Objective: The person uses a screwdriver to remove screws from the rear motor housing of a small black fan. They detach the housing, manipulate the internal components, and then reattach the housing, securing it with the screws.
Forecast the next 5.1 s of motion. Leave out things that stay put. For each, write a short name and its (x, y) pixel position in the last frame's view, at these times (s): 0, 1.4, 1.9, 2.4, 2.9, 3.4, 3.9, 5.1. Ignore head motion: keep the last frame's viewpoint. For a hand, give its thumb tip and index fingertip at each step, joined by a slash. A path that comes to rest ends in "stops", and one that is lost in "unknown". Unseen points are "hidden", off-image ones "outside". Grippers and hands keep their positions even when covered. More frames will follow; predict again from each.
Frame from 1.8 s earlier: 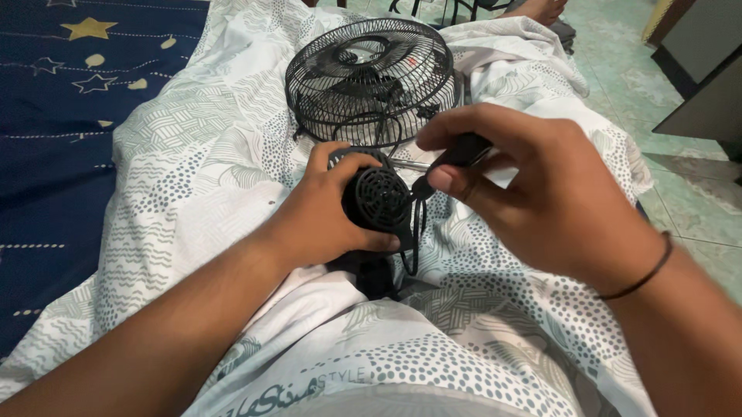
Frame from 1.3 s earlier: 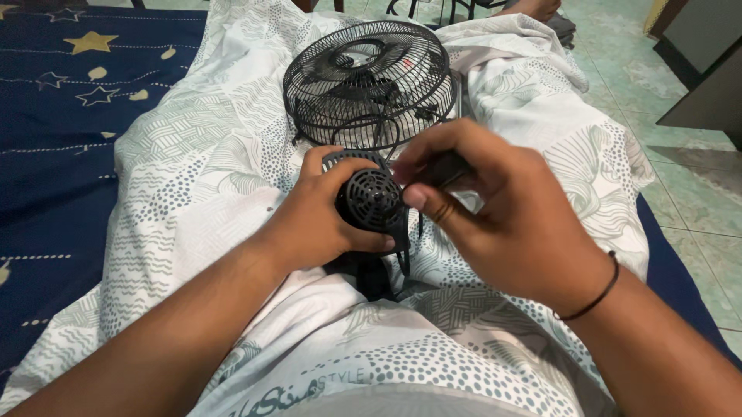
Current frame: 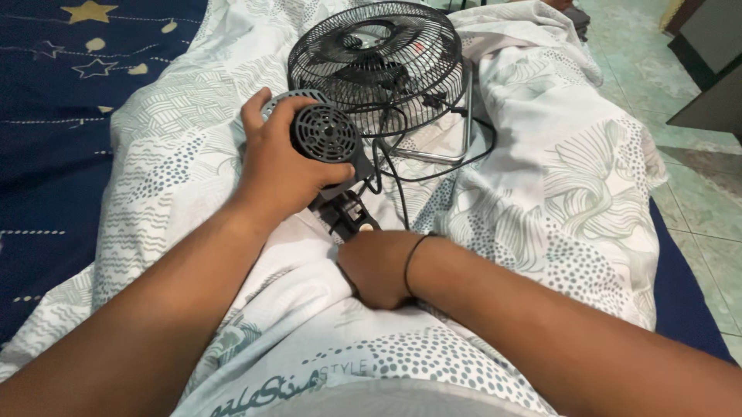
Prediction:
right hand: (370, 290)/(366, 283) (371, 291)/(372, 286) (369, 293)/(372, 287) (371, 293)/(376, 288) (365, 293)/(366, 285) (379, 289)/(384, 289) (376, 292)/(381, 291) (435, 188)/(428, 198)

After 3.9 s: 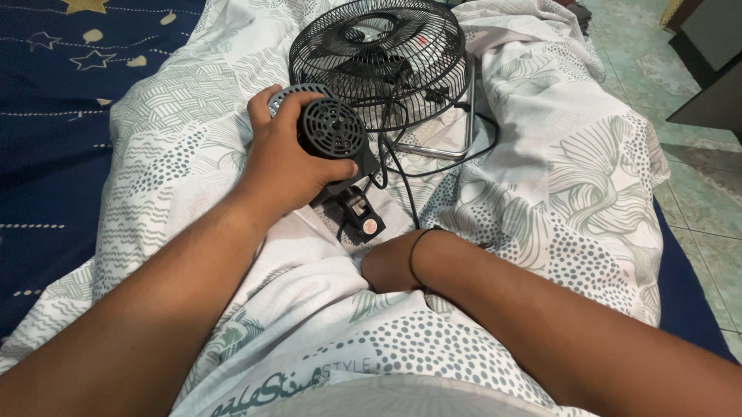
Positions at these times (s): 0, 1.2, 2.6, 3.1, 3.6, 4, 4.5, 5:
small black fan with vented motor housing: (333, 142) (335, 144) (348, 148) (346, 158) stops
black-handled screwdriver: hidden (499, 221) (481, 237) (478, 225) (493, 206) (490, 207) stops
left hand: (348, 172)/(317, 100) (349, 171)/(319, 98) (360, 182)/(341, 104) (361, 174)/(332, 109) stops
right hand: (380, 287)/(384, 287) (442, 182)/(435, 192) (419, 212)/(412, 212) (431, 193)/(425, 191) (458, 146)/(453, 156) (457, 154)/(458, 143) (454, 156)/(460, 144) (451, 153)/(451, 156)

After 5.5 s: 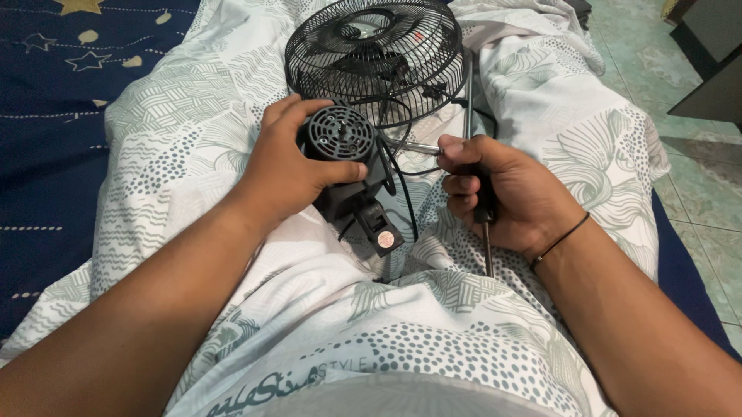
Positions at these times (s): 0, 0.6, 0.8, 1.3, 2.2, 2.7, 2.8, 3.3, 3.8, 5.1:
small black fan with vented motor housing: (343, 156) (351, 163) (347, 164) (347, 163) (362, 165) (372, 166) stops
black-handled screwdriver: (483, 206) (405, 136) (379, 133) (375, 123) (427, 169) (458, 120) (463, 128) (445, 117) (436, 118) (419, 102)
small screw: (439, 152) hidden hidden hidden (355, 153) (361, 153) stops
left hand: (359, 177)/(329, 106) (368, 193)/(356, 118) (367, 193)/(355, 114) (362, 189)/(353, 113) (344, 163)/(342, 148) (366, 169)/(361, 148) (372, 170)/(367, 147) (367, 166)/(360, 148) (365, 164)/(360, 149) (358, 165)/(363, 151)
right hand: (451, 150)/(449, 149) (360, 153)/(360, 98) (358, 154)/(351, 81) (355, 151)/(366, 41) (374, 118)/(389, 97) (480, 71)/(481, 69) (491, 81)/(494, 75) (482, 74)/(490, 68) (459, 82)/(481, 72) (426, 96)/(446, 18)

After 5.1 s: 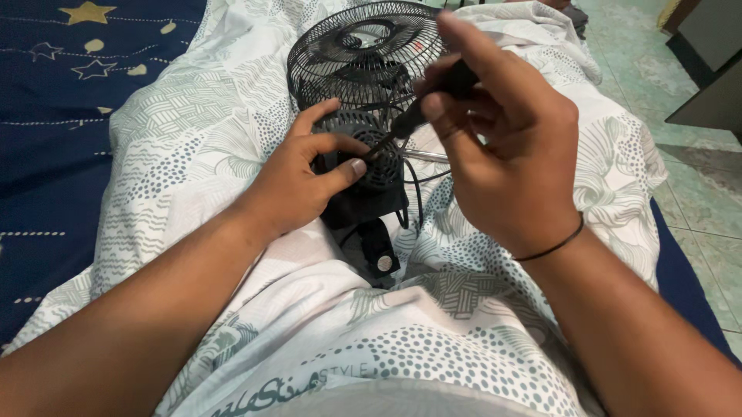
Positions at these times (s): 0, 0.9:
right hand: (427, 105)/(446, 31) (407, 85)/(443, 1)

